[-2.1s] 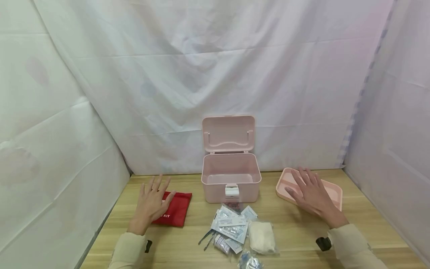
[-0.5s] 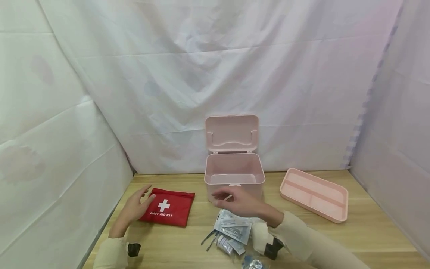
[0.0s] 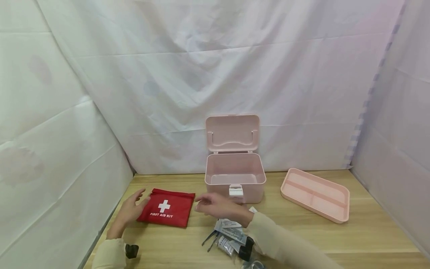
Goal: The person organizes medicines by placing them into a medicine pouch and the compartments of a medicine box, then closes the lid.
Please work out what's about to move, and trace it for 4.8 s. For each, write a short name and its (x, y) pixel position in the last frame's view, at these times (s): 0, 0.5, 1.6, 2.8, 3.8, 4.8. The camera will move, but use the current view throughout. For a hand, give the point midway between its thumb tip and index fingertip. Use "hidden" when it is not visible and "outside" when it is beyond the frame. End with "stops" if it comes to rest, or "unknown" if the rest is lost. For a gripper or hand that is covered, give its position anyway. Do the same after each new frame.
red first aid pouch: (167, 208) (167, 208) (170, 209) (181, 211) (188, 211) (188, 211)
left hand: (145, 195) (142, 197) (148, 200) (157, 195) (170, 203) (174, 210)
right hand: (194, 207) (193, 202) (192, 202) (201, 206) (206, 199) (184, 222)

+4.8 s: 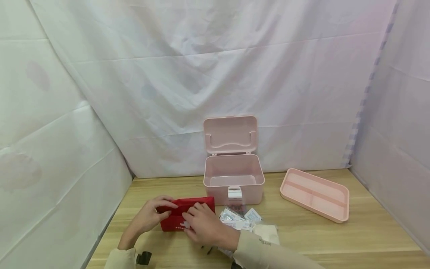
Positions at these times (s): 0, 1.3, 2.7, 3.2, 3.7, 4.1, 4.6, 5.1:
small adhesive bandage strip: hidden hidden (235, 226) (235, 226) (234, 226) (234, 224) (238, 215) (241, 214)
right hand: (183, 225) (186, 232) (237, 217) (237, 219) (234, 221) (234, 221) (240, 216) (242, 217)

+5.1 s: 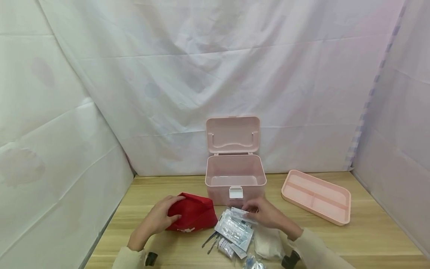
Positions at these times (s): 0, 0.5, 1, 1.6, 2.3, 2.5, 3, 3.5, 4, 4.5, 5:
small adhesive bandage strip: (243, 214) (236, 213) (223, 206) (203, 201) (184, 206) (184, 208) (182, 212) (182, 213) (183, 216) stops
right hand: (243, 217) (238, 216) (225, 209) (206, 203) (185, 208) (185, 209) (187, 213) (187, 219) (189, 222) stops

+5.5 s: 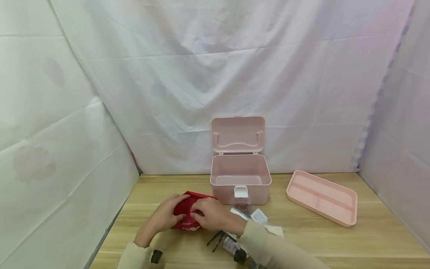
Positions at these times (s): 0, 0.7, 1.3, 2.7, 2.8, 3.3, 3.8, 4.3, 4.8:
flat white and blue dressing sachet: (237, 214) (237, 214) (238, 227) (237, 215) (237, 214) (240, 214) (241, 212) (236, 206) (224, 195)
right hand: (191, 216) (223, 215) (241, 223) (240, 220) (240, 219) (241, 215) (242, 210) (239, 203) (226, 196)

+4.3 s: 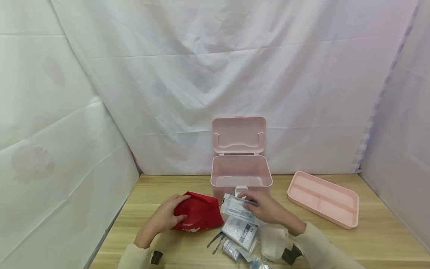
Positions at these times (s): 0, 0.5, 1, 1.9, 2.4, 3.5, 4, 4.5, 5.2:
flat white and blue dressing sachet: (238, 208) (226, 200) (213, 193) (196, 194) (191, 195) (189, 207) (184, 211) (186, 215) (188, 219)
right hand: (240, 205) (227, 197) (215, 189) (197, 191) (194, 193) (195, 208) (192, 215) (191, 220) (192, 222)

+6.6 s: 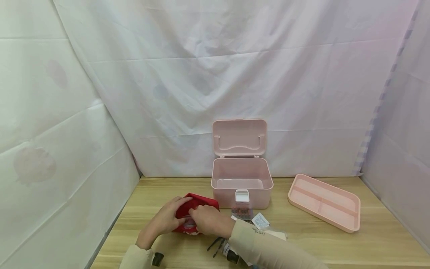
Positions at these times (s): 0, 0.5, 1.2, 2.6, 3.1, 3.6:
right hand: (194, 225) (190, 216) (211, 211) (242, 225) (242, 229) (239, 229)

